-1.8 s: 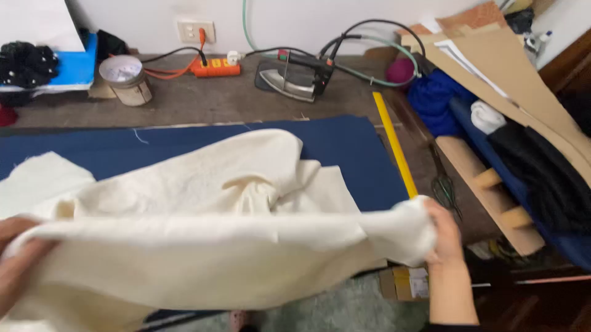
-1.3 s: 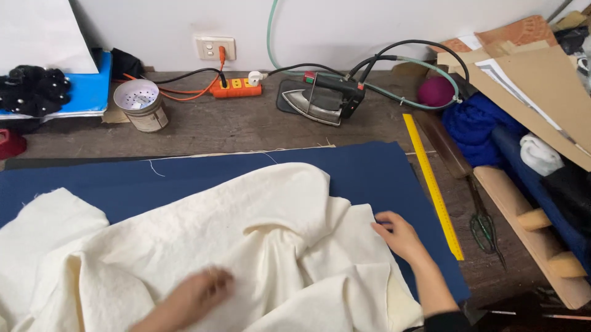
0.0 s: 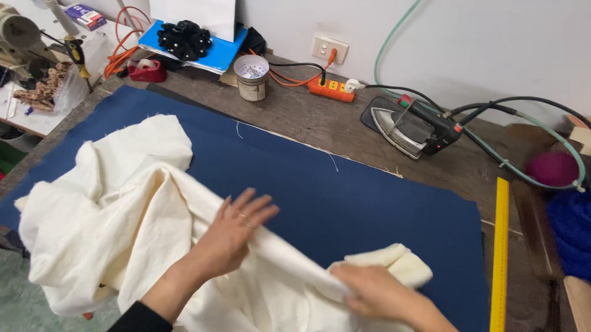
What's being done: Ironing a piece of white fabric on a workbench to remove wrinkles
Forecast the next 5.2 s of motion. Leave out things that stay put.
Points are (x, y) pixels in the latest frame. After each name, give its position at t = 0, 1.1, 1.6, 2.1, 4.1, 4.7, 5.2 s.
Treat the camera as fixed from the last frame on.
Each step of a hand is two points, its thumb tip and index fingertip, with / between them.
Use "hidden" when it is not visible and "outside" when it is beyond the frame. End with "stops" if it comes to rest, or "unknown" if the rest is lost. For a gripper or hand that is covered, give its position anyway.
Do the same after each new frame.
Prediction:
white fabric: (194, 249) (233, 304) (213, 294) (195, 283) (275, 225) (284, 216) (297, 216)
left hand: (237, 245)/(274, 213) (74, 158)/(68, 144) unknown
right hand: (348, 299)/(336, 283) outside unknown

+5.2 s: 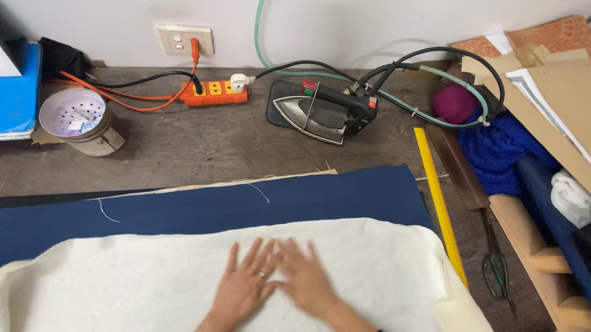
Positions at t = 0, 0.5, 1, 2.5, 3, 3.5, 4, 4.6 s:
white fabric: (245, 281) (245, 281) (234, 286) (230, 298) stops
black and silver steam iron: (325, 113) (325, 113) (325, 113) (325, 113) (325, 113) (325, 119) (353, 220) (368, 258)
left hand: (273, 281)/(277, 250) (226, 238)/(221, 222) (237, 237)/(238, 231) (210, 266)/(210, 238) (186, 270)/(175, 239) (183, 273)/(173, 242) (182, 271)/(173, 241) (186, 271)/(178, 241)
right hand: (280, 278)/(277, 249) (361, 223)/(364, 207) (288, 235)/(285, 232) (254, 273)/(245, 251) (366, 162)/(375, 141) (316, 110)/(324, 110) (356, 220)/(348, 209) (369, 263)/(367, 250)

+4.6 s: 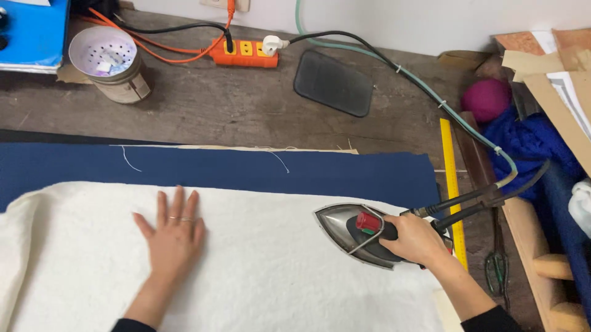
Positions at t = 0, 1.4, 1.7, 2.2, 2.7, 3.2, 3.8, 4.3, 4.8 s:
white fabric: (235, 263) (235, 263) (228, 260) (220, 263) (233, 259) stops
black and silver steam iron: (379, 235) (185, 216) (129, 211) (122, 210) (125, 210) (149, 211) (340, 225) (410, 231) (393, 231)
left hand: (202, 224)/(196, 194) (92, 216)/(82, 189) outside outside (2, 213)/(7, 210) (42, 213)/(47, 192) (237, 225)/(234, 193) (245, 224)/(241, 191) (245, 223)/(239, 191)
right hand: (381, 240)/(379, 228) (181, 216)/(190, 202) (118, 210)/(130, 192) (100, 209)/(120, 196) (103, 211)/(123, 200) (136, 214)/(146, 198) (339, 230)/(342, 212) (409, 229)/(413, 221) (394, 230)/(397, 220)

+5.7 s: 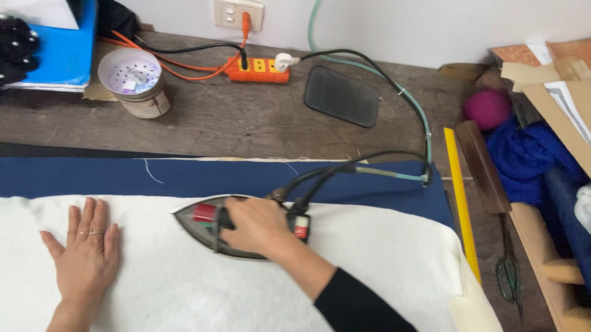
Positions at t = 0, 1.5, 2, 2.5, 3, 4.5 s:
black and silver steam iron: (238, 227) (435, 245) (426, 263) (414, 268) (367, 268) (167, 266)
left hand: (113, 227)/(101, 202) (227, 231)/(215, 200) (226, 231)/(215, 201) (227, 232)/(214, 201) (227, 227)/(215, 200) (86, 290)/(67, 263)
right hand: (225, 229)/(236, 218) (440, 244)/(435, 234) (435, 267)/(425, 259) (418, 272)/(418, 263) (365, 272)/(368, 259) (157, 262)/(170, 253)

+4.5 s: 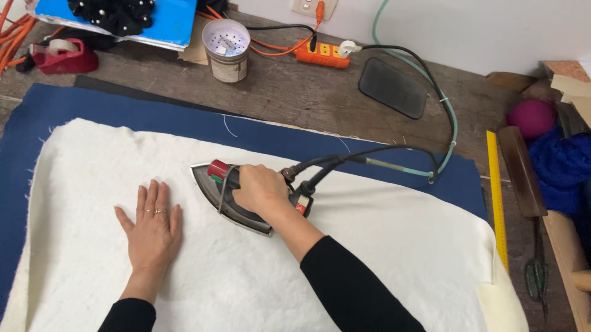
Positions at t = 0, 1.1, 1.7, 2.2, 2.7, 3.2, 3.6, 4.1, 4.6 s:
black and silver steam iron: (248, 196) (291, 224) (305, 228) (277, 218) (406, 269) (465, 262) stops
yellow ruler: (498, 203) (498, 203) (498, 203) (498, 203) (498, 203) (498, 203) (498, 203) (503, 203) (522, 210)
left hand: (177, 208)/(164, 185) (171, 208)/(161, 187) (208, 209)/(202, 186) (200, 207)/(190, 181) (223, 205)/(208, 180) (330, 223)/(321, 195) stops
right hand: (241, 191)/(248, 188) (293, 220)/(299, 220) (302, 225)/(307, 214) (280, 218)/(279, 212) (407, 269)/(410, 262) (471, 258)/(476, 251) (581, 296)/(575, 294) (503, 265)/(507, 260) outside/(530, 327)

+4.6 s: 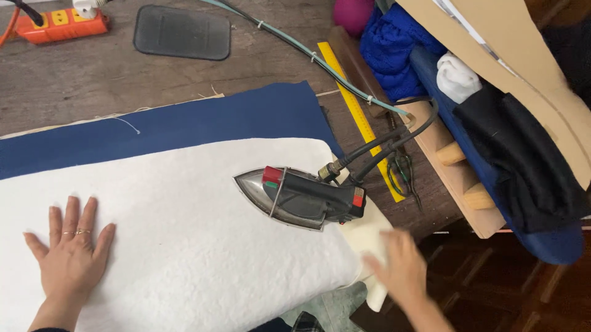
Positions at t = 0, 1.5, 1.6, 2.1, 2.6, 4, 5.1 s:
black and silver steam iron: (300, 196) (302, 203) (313, 212) (330, 234) (282, 241) (195, 258) (85, 291)
left hand: (111, 226)/(92, 200) (108, 229)/(91, 202) (108, 229)/(91, 202) (109, 232)/(90, 204) (68, 290)/(37, 260) (55, 302)/(27, 273) outside
right hand: (366, 254)/(385, 232) (277, 204)/(307, 204) (288, 212)/(314, 215) (304, 243)/(324, 237) (242, 256)/(269, 244) (120, 291)/(170, 268) outside/(29, 314)

